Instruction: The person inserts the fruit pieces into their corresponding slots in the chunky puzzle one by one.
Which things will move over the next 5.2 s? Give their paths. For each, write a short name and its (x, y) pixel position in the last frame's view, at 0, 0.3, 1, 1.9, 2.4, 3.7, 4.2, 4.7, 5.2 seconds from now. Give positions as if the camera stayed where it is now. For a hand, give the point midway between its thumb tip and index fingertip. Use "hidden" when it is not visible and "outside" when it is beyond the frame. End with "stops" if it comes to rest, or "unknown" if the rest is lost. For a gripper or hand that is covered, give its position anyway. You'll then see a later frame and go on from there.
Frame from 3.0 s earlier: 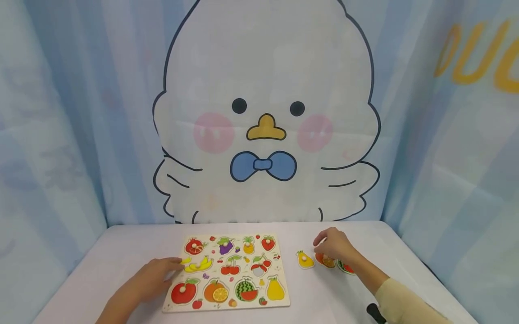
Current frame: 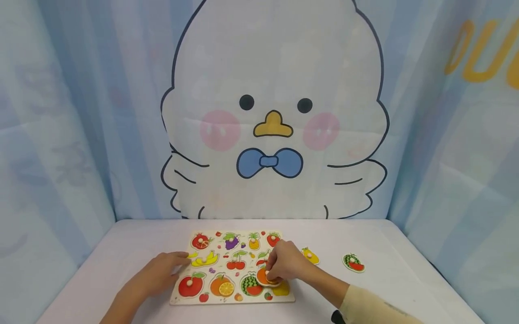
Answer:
orange fruit puzzle piece: (268, 277) (256, 283) (226, 287) stops
watermelon puzzle piece: (354, 263) (354, 263) (354, 263) (354, 263) (354, 263) (354, 263) (354, 262) (349, 264) (333, 273)
right hand: (269, 274) (257, 277) (227, 284) (221, 283) (231, 272) (345, 253) (354, 259) (348, 263) (334, 269)

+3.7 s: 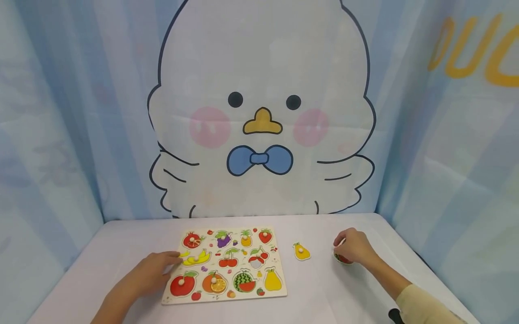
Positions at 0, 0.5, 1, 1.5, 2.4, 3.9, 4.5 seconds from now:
watermelon puzzle piece: (344, 257) (343, 255) (338, 258) (323, 267) (292, 274) (245, 281) (244, 281)
right hand: (335, 247) (344, 253) (339, 257) (324, 263) (291, 270) (244, 279) (244, 278)

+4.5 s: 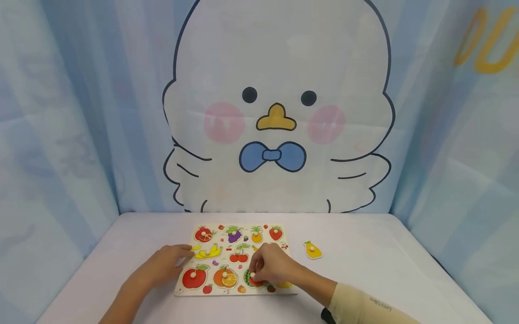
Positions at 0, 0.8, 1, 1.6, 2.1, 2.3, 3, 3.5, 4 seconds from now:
yellow pear puzzle piece: (313, 251) (313, 251) (313, 251) (313, 251) (312, 257) (308, 261) (297, 273) (285, 278) (283, 279)
right hand: (254, 275) (286, 248) (303, 242) (312, 247) (310, 252) (307, 256) (295, 268) (287, 274) (283, 275)

